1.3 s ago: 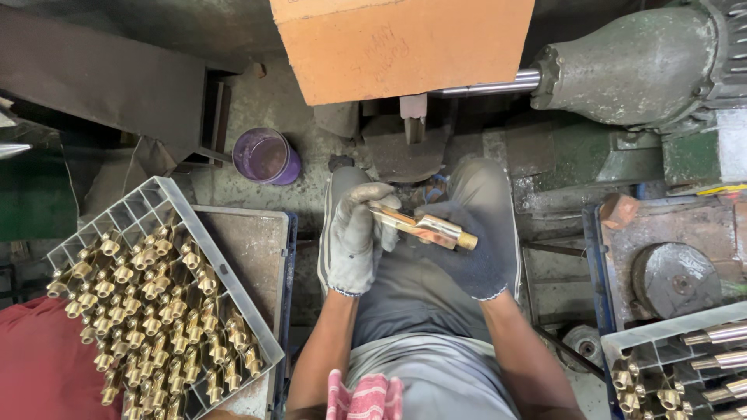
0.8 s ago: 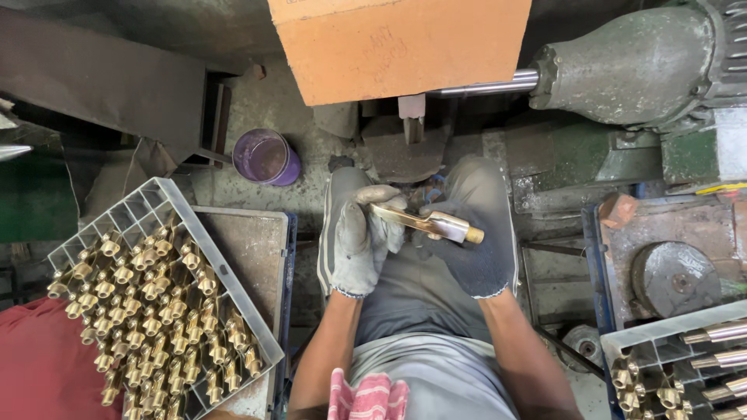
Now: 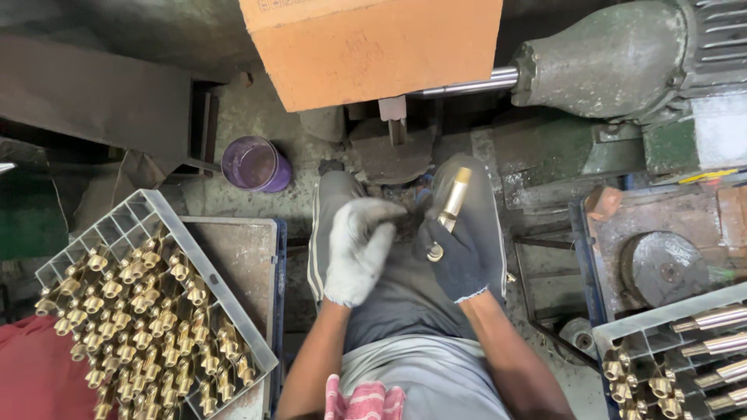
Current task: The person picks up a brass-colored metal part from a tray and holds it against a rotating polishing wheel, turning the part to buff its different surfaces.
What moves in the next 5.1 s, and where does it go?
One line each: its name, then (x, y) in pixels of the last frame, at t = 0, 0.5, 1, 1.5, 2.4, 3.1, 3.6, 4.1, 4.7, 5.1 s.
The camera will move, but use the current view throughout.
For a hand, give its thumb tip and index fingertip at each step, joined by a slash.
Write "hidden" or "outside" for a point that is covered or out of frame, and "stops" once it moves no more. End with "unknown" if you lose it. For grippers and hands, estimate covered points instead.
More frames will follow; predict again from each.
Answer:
brass tap body with threaded end: (449, 215) (423, 196) (417, 164) (416, 144) (413, 148) stops
left hand: (389, 228)/(395, 213) (395, 160)/(396, 179) (386, 144)/(389, 173) (377, 132)/(389, 162) (370, 135)/(380, 162) stops
right hand: (431, 223)/(426, 215) (425, 197)/(424, 203) (429, 158)/(434, 164) (426, 144)/(436, 145) (424, 148)/(433, 138) (425, 140)/(430, 140) (423, 137)/(432, 137) (422, 135)/(438, 134) (423, 138)/(439, 144) (422, 137)/(446, 138)

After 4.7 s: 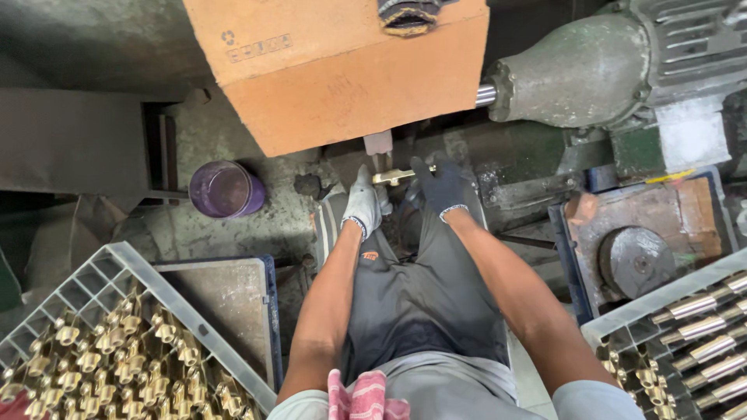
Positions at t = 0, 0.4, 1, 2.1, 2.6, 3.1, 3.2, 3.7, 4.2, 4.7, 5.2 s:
brass tap body with threaded end: (404, 174) (403, 175) (401, 175) (380, 195) (410, 305) (420, 331) (420, 334) (422, 336) (420, 330) stops
left hand: (361, 164)/(371, 190) (361, 167)/(373, 188) (360, 165)/(372, 189) (334, 174)/(350, 193) (380, 258)/(396, 263) (396, 274)/(404, 280) (397, 273)/(403, 282) (397, 285)/(414, 296) (382, 283)/(412, 290) (381, 294)/(414, 285) (375, 295)/(417, 285)
right hand: (415, 164)/(429, 164) (414, 164)/(436, 158) (413, 163)/(434, 154) (396, 192)/(400, 191) (424, 346)/(416, 309) (434, 379)/(409, 343) (435, 387)/(410, 347) (429, 384)/(419, 348) (427, 384)/(428, 327) (428, 374)/(436, 319) (426, 381)/(433, 320)

